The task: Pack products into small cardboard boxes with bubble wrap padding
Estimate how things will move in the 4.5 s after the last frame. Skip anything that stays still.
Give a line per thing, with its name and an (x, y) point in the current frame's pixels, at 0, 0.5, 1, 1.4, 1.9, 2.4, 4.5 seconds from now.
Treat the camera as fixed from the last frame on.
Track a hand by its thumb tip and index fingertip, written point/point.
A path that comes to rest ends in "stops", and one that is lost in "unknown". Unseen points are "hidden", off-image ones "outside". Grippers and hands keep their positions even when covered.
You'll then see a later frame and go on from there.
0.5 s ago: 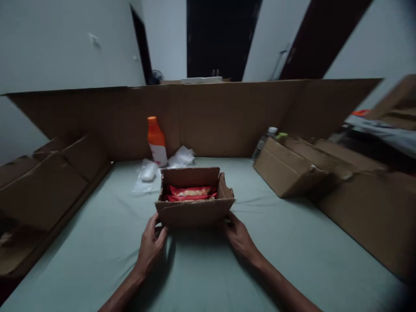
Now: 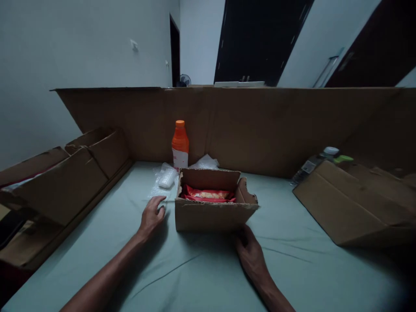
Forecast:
bubble wrap strip: (162, 186) (161, 185) (154, 226) (151, 243) (149, 252) (157, 271) outside
small folded bubble wrap piece: (167, 177) (165, 179) (158, 233) (158, 241) (159, 175) (162, 170) (162, 170)
left hand: (163, 209)/(168, 199) (154, 195)/(155, 199) (145, 285)/(153, 275) outside/(157, 307) outside/(154, 304) outside/(161, 307) outside
right hand: (234, 234)/(235, 221) (234, 233)/(234, 221) (239, 247)/(233, 235) (172, 276)/(157, 264) (145, 202)/(135, 190) outside outside

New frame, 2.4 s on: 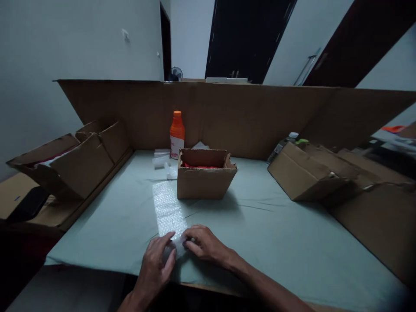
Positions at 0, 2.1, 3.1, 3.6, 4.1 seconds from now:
bubble wrap strip: (169, 217) (179, 248) (183, 253) (210, 246) (254, 193)
left hand: (170, 249)/(174, 235) (168, 268)/(171, 253) unknown
right hand: (186, 242)/(180, 243) (190, 265)/(185, 257) (194, 270)/(189, 242) (219, 252)/(215, 244) (259, 195)/(256, 193)

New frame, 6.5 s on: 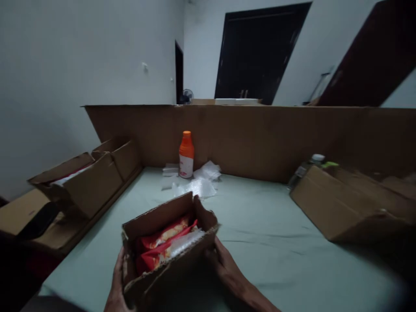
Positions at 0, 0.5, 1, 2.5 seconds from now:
cardboard box with red snack packets: (169, 247) (136, 192) (137, 165) (142, 168)
bubble wrap strip: (194, 188) (194, 188) (194, 188) (205, 192)
left hand: (149, 281)/(123, 248) (140, 210)/(111, 201) (146, 179)/(126, 178) (193, 191)/(200, 185)
right hand: (204, 248)/(201, 224) (174, 247)/(170, 228) (175, 246)/(168, 235) (172, 252)/(169, 246)

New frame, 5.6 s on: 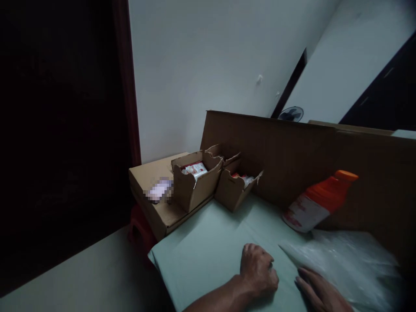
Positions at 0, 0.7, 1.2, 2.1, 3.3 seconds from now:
bubble wrap strip: (338, 264) (338, 264) (338, 264) (338, 264) outside
left hand: (278, 278)/(276, 266) (274, 292)/(267, 283) outside/(266, 296) outside outside

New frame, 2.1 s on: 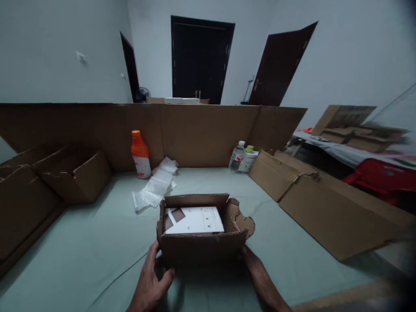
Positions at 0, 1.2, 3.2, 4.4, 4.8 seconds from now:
cardboard box with white carton: (202, 231) (197, 206) (188, 205) stops
bubble wrap strip: (150, 194) (144, 200) (142, 262) (145, 271) (147, 287)
long bubble wrap strip: (162, 180) (162, 180) (147, 193) (85, 243) (72, 243)
left hand: (169, 263)/(162, 238) (138, 198)/(136, 203) (125, 206)/(127, 204) (38, 272)/(32, 278) (41, 271)/(17, 270)
right hand: (243, 245)/(232, 237) (220, 222)/(218, 219) (156, 269)/(151, 264) (132, 227)/(127, 226) (129, 255)/(123, 254)

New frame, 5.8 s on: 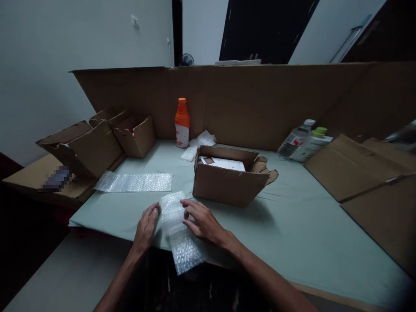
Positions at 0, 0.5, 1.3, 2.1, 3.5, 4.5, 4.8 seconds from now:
bubble wrap strip: (181, 231) (183, 241) (179, 226) (182, 226) (209, 231) (254, 170) (256, 170)
left hand: (155, 210)/(158, 204) (151, 268)/(173, 237) (171, 240)/(173, 234) (171, 229)/(170, 214) (189, 225)/(185, 205) (181, 193)/(184, 178) (145, 192)/(145, 190)
right hand: (185, 219)/(184, 219) (200, 266)/(185, 246) (190, 234)/(186, 219) (189, 238)/(183, 226) (220, 229)/(216, 219) (255, 167)/(250, 168) (289, 171)/(283, 169)

